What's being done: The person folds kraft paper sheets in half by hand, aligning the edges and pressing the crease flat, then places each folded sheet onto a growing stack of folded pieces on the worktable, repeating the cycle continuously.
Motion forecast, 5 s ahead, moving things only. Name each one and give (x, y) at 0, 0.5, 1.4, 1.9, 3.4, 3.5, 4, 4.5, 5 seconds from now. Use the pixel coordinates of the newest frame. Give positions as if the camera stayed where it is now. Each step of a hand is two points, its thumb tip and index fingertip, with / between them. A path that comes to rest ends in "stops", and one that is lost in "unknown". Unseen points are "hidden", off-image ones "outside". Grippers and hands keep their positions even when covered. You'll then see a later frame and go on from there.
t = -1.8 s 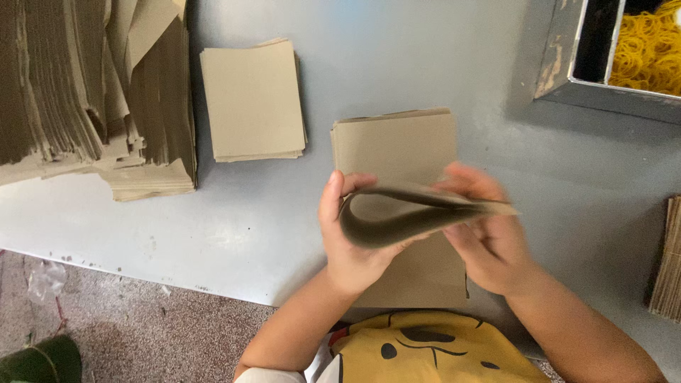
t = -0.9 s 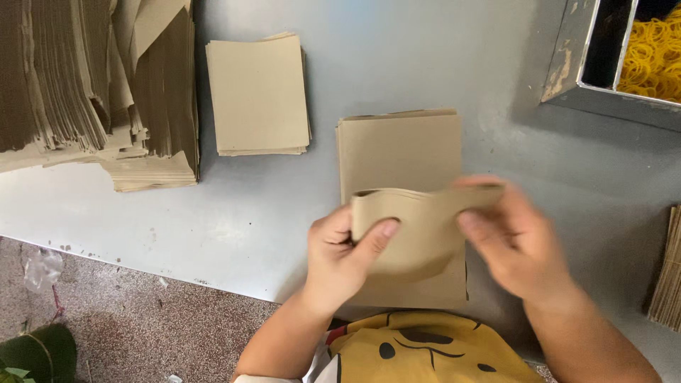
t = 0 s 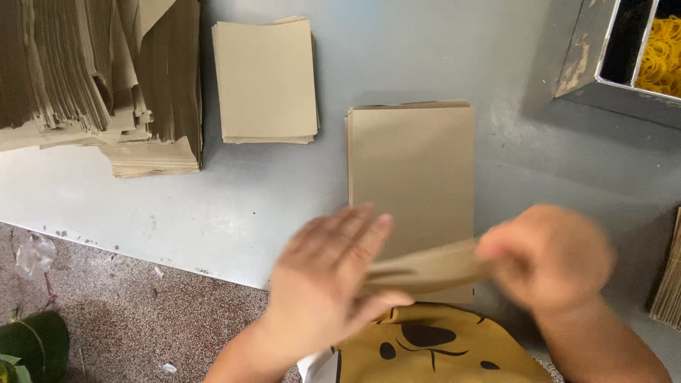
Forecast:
kraft paper sheet: (420, 271) (277, 206) stops
left hand: (378, 286)/(370, 275) (295, 251)/(283, 226) (380, 302)/(378, 292) (381, 306)/(382, 294) (368, 306)/(373, 298) (366, 305)/(371, 299) (382, 310)/(378, 289) (368, 305)/(373, 285) (363, 302)/(378, 294)
right hand: (475, 238)/(489, 240) (419, 310)/(420, 276) (431, 302)/(426, 278) (436, 312)/(429, 278) (445, 308)/(428, 270) (444, 316)/(432, 274) (449, 310)/(432, 269) (458, 311)/(441, 272) (502, 107)/(518, 75)

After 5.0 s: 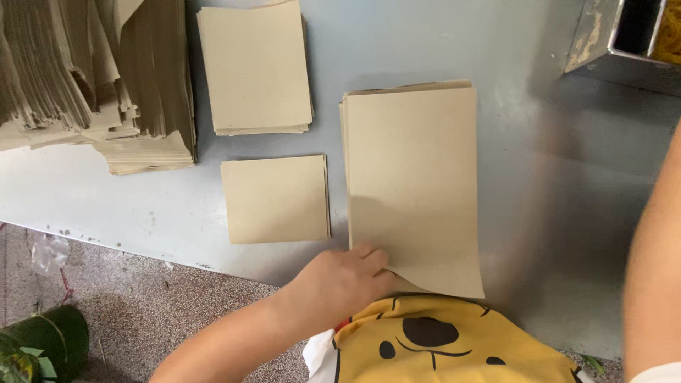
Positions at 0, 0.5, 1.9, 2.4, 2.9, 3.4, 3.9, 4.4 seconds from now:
kraft paper sheet: (413, 191) (412, 192) (414, 187) (420, 189) stops
left hand: (367, 292)/(382, 282) (364, 294)/(376, 283) (364, 288)/(367, 283) (366, 294)/(379, 282) (366, 293)/(371, 285) (370, 291)/(384, 276) (367, 293)/(377, 283) (361, 264)/(378, 239)
right hand: (509, 86)/(525, 50) (566, 39)/(596, 20) unknown

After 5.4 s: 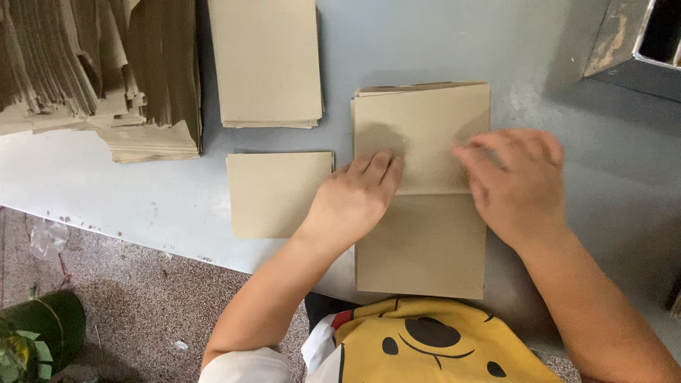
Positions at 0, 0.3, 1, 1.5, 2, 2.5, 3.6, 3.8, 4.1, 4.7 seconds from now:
kraft paper sheet: (421, 144) (422, 138) (285, 192) stops
kraft paper sheet: (420, 247) (420, 247) (420, 247) (420, 247) (424, 189) (423, 187) (419, 136) (420, 136) (417, 129) (419, 135)
left hand: (391, 190)/(392, 162) (381, 190)/(385, 165) (251, 216)/(263, 195) (371, 293)/(378, 247) (375, 296)/(371, 265) (372, 279)/(370, 264) (384, 162)/(376, 135) (388, 168)/(381, 143) (380, 190)/(383, 168) (356, 191)/(372, 167)
right hand: (472, 170)/(462, 151) (422, 196)/(409, 181) (456, 284)/(456, 261) (430, 298)/(422, 264) (438, 306)/(424, 264) (440, 304)/(421, 265) (467, 163)/(477, 126) (440, 185)/(441, 168) (410, 183)/(408, 173) (488, 201)/(497, 195)

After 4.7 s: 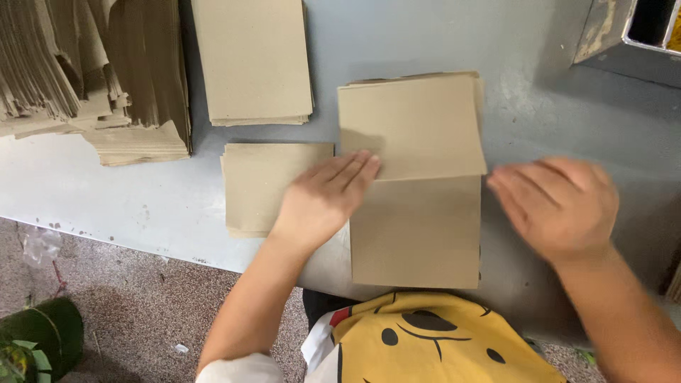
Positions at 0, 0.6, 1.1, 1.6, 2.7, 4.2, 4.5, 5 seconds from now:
kraft paper sheet: (411, 128) (285, 199) (278, 194) (278, 194) (278, 194) hidden hidden hidden
kraft paper sheet: (415, 232) (415, 232) (417, 154) (414, 132) (410, 134) (277, 196) stops
kraft paper sheet: hidden hidden (417, 240) (417, 240) (417, 240) (415, 182) (416, 141) (415, 133)
left hand: (350, 187)/(365, 162) (293, 249)/(294, 224) (387, 215)/(413, 196) (369, 186)/(385, 167) (345, 193)/(361, 167) (372, 247)/(375, 229) (375, 192)/(394, 165) (373, 190)/(385, 158)
right hand: (482, 191)/(490, 185) (434, 293)/(428, 255) (444, 126)/(446, 120) (430, 86)/(430, 88) (499, 180)/(502, 181) (462, 256)/(454, 236) (448, 117)/(449, 96) (435, 106)/(443, 80)

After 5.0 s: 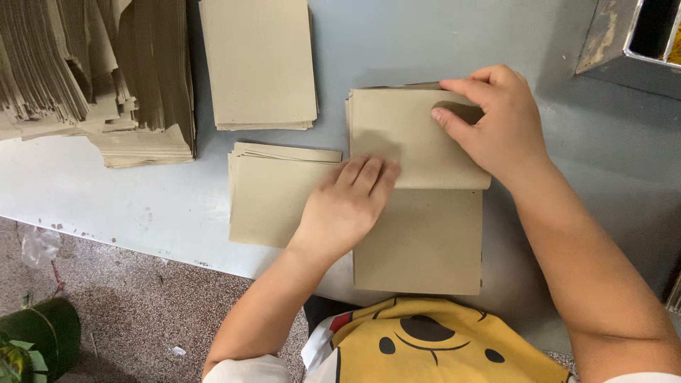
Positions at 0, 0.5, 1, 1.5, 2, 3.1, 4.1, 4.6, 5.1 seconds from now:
kraft paper sheet: (418, 139) (416, 140) (418, 135) (404, 143) (286, 195) stops
kraft paper sheet: (418, 242) (418, 242) (418, 242) (418, 242) (418, 242) (418, 185) (417, 179) (419, 136) (416, 138)
left hand: (375, 195)/(388, 163) (375, 196)/(389, 169) (370, 195)/(378, 179) (348, 195)/(354, 182) (275, 240)/(268, 233) (384, 289)/(381, 277) (366, 246)/(370, 235) (389, 203)/(398, 184) (384, 194)/(398, 176)
right hand: (438, 113)/(446, 88) (438, 108)/(450, 86) (409, 196)/(410, 189) (488, 221)/(497, 216) (440, 303)/(432, 263) (445, 304)/(432, 269) (458, 302)/(444, 247) (472, 123)/(478, 100) (464, 124)/(482, 78)

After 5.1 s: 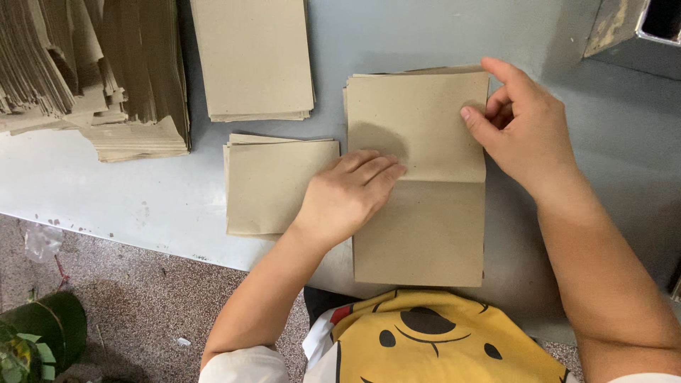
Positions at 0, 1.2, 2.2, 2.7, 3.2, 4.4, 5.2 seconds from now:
kraft paper sheet: (416, 128) (312, 177) (276, 186) (276, 186) (276, 186) hidden hidden
kraft paper sheet: (418, 234) (418, 234) (418, 162) (418, 128) (416, 124) (284, 180) (281, 184)
left hand: (383, 185)/(398, 166) (265, 217)/(287, 205) (394, 215)/(416, 200) (385, 179)/(397, 154) (372, 176)/(383, 152) (300, 238)/(302, 225) (385, 292)/(382, 268)
right hand: (466, 113)/(484, 64) (437, 292)/(429, 247) (460, 146)/(462, 141) (446, 84)/(445, 87) (434, 112)/(438, 100) (440, 285)/(435, 251) (443, 290)/(439, 259)

